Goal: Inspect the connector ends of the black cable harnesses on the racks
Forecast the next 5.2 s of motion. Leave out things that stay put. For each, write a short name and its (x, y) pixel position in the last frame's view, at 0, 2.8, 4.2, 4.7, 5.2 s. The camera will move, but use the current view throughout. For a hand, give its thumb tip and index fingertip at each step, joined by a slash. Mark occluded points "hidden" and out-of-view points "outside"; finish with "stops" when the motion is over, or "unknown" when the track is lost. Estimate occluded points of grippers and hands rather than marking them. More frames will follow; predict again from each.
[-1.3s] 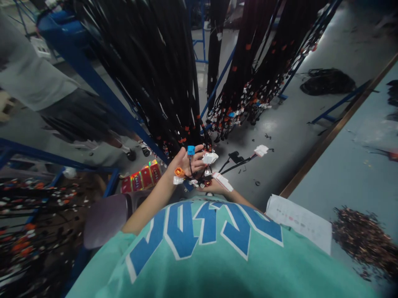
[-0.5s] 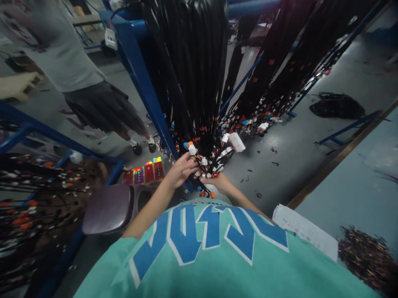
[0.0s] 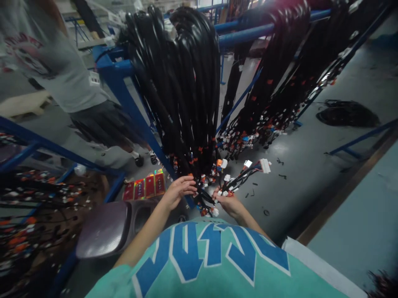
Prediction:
black cable harness with connectors: (206, 190) (185, 193) (188, 193) (188, 194) (186, 213)
left hand: (192, 184)/(193, 179) (194, 208)/(180, 181) (190, 207)/(179, 186) (188, 211)/(178, 188) (171, 195)/(171, 189)

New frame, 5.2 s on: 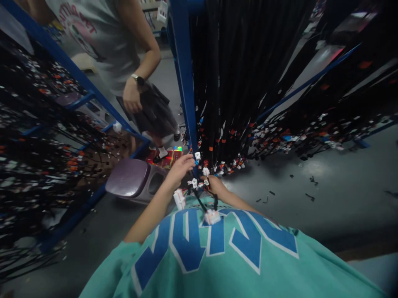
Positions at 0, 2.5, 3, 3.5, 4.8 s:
black cable harness with connectors: (202, 182) (206, 190) (205, 187) (215, 173) (231, 175)
left hand: (195, 160)/(195, 156) (209, 183)/(214, 183) (208, 179)/(212, 175) (190, 163)/(195, 155) (243, 163)/(239, 164)

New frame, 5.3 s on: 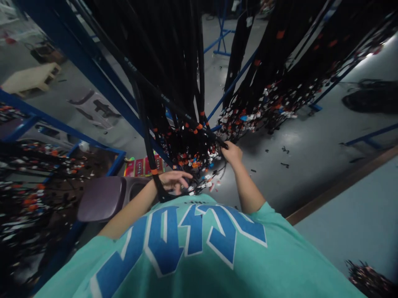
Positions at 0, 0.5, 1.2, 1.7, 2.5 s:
black cable harness with connectors: (190, 170) (213, 134) (192, 163) (169, 184) (131, 188)
left hand: (183, 176)/(191, 177) (145, 169)/(147, 168) (194, 182)/(195, 180) (155, 198)/(157, 197) (122, 209)/(129, 204)
right hand: (222, 147)/(223, 145) (220, 154)/(218, 161) (196, 176)/(202, 183) (190, 182)/(193, 179) (139, 186)/(139, 183)

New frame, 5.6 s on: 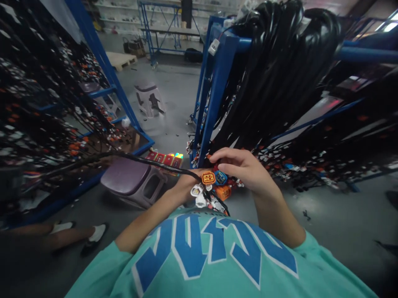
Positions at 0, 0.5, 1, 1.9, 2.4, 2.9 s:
black cable harness with connectors: (210, 182) (212, 189) (213, 190) (210, 190) (209, 188) (198, 171)
left hand: (214, 182)/(217, 181) (212, 184)/(212, 185) (209, 185)/(205, 186) (207, 185)/(204, 187) (209, 183)/(207, 185) (204, 172)/(203, 169)
right hand: (219, 165)/(213, 161) (217, 178)/(210, 181) (220, 183)/(211, 184) (218, 184)/(209, 185) (214, 180)/(208, 178) (215, 169)/(211, 161)

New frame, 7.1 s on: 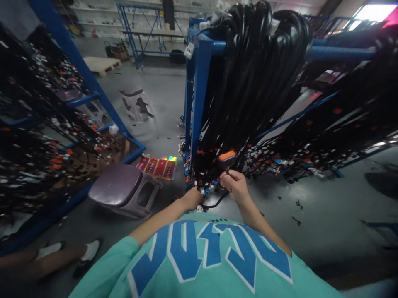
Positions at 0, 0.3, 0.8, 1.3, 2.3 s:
black cable harness with connectors: (215, 186) (220, 196) (200, 183) (198, 181) (219, 174)
right hand: (222, 175)/(221, 179) (239, 180)/(239, 184) (224, 198)/(224, 196) (211, 171)/(214, 170) (223, 189)/(220, 186)

